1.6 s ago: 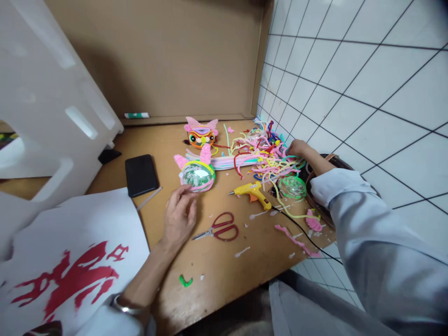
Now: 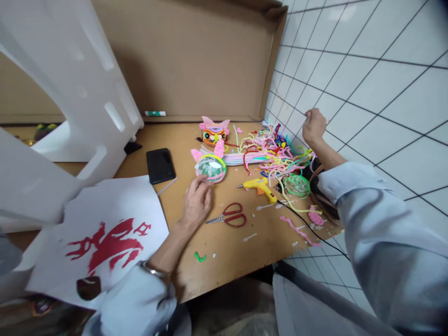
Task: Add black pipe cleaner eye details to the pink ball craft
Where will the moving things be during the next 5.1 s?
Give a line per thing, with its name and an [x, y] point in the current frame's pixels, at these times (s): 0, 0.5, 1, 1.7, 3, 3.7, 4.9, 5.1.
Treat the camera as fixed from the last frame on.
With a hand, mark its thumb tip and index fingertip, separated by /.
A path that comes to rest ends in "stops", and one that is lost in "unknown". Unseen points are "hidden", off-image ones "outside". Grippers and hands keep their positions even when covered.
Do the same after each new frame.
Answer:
right hand: [311, 115]/[304, 116] [304, 130]/[298, 130] [285, 142]/[280, 139] [290, 119]/[288, 121] unknown

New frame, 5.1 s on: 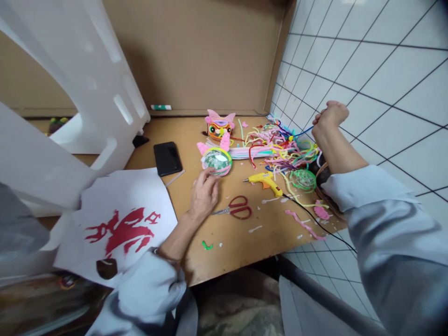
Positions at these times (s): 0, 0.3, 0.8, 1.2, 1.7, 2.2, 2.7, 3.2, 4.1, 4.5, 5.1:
left hand: [215, 183]/[220, 179] [215, 183]/[221, 179] [218, 187]/[222, 180] [230, 196]/[230, 184] [221, 185]/[220, 178] [221, 184]/[220, 189] [222, 185]/[221, 188] [225, 186]/[219, 186] [223, 189]/[219, 192] [224, 189]/[221, 191] [224, 189]/[225, 190]
right hand: [331, 111]/[327, 103] [316, 117]/[310, 113] [217, 186]/[215, 192] [230, 189]/[228, 195] [222, 174]/[222, 182] [224, 175]/[227, 193] [224, 180]/[226, 190] [223, 181]/[222, 186] [221, 189]/[224, 190] [223, 184]/[225, 188] [226, 181]/[229, 190]

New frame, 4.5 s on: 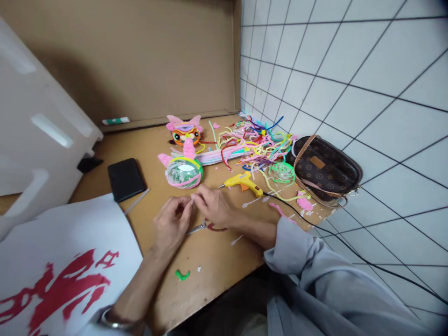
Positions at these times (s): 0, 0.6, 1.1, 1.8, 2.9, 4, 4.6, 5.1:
left hand: [193, 203]/[191, 206] [194, 203]/[198, 202] [171, 197]/[176, 205] [189, 201]/[190, 200] [192, 203]/[193, 209] [192, 205]/[197, 210] [191, 206]/[193, 215] [185, 205]/[181, 221]

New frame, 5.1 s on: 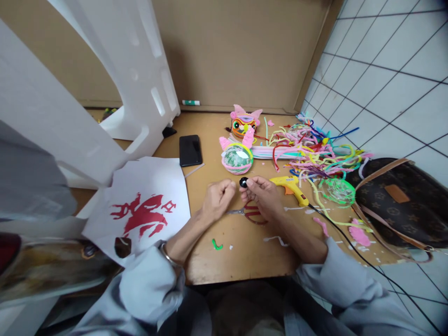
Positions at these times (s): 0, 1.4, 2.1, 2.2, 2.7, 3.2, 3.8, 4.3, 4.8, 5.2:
black pipe cleaner: [244, 183] [240, 187] [243, 190] [243, 190] [244, 188] [246, 188] [242, 189] [245, 189] [264, 179] [245, 186]
left hand: [236, 188]/[229, 201] [241, 191]/[238, 198] [244, 195]/[243, 202] [244, 195]/[244, 202] [244, 194]/[245, 196] [243, 196]/[246, 193] [241, 193]/[241, 196] [245, 194]/[242, 197] [222, 171]/[222, 177] [247, 187]/[244, 193]
right hand: [246, 181]/[245, 187] [244, 192]/[238, 195] [244, 194]/[242, 196] [244, 194]/[242, 197] [244, 193]/[247, 192] [247, 191]/[250, 191] [246, 195]/[249, 196] [245, 194]/[244, 195] [261, 181]/[264, 182] [248, 190]/[250, 189]

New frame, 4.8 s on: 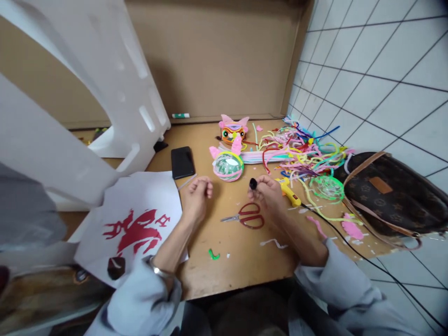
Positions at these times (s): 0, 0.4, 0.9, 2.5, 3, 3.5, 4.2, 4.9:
black pipe cleaner: [253, 184] [236, 192] hidden [222, 204] [221, 210] [215, 212] [225, 217] [221, 229]
left hand: [213, 180]/[213, 185] [238, 193]/[237, 199] [239, 198]/[236, 202] [197, 175]/[189, 189] [193, 176]/[189, 189] [180, 175]/[178, 188] [184, 181]/[175, 183] [252, 231]/[254, 238]
right hand: [251, 185]/[254, 186] [240, 195]/[242, 195] [235, 194]/[239, 198] [253, 231]/[258, 233] [254, 244]/[262, 247] [255, 248]/[263, 249] [260, 251]/[259, 246] [262, 233]/[259, 223]

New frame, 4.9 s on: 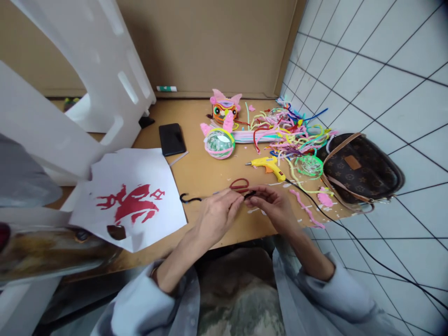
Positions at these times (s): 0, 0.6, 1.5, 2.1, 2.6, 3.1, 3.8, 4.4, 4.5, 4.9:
black pipe cleaner: [212, 197] [202, 221] [197, 245] [197, 223] [197, 191] [186, 178] [187, 186] [184, 187] [187, 185] [222, 153]
left hand: [240, 198]/[242, 204] [245, 207]/[248, 210] [243, 235]/[245, 248] [236, 219]/[240, 229] [236, 179]/[238, 191] [219, 157]/[221, 162] [217, 155]/[220, 163] [222, 160]/[225, 167] [223, 160]/[225, 168] [212, 155]/[211, 165]
right hand: [249, 199]/[246, 192] [256, 206]/[249, 205] [261, 236]/[257, 237] [256, 217]/[256, 217] [245, 176]/[247, 176] [227, 158]/[227, 156] [223, 156]/[227, 153] [222, 160]/[227, 161] [225, 160]/[229, 159] [250, 146]/[254, 141]

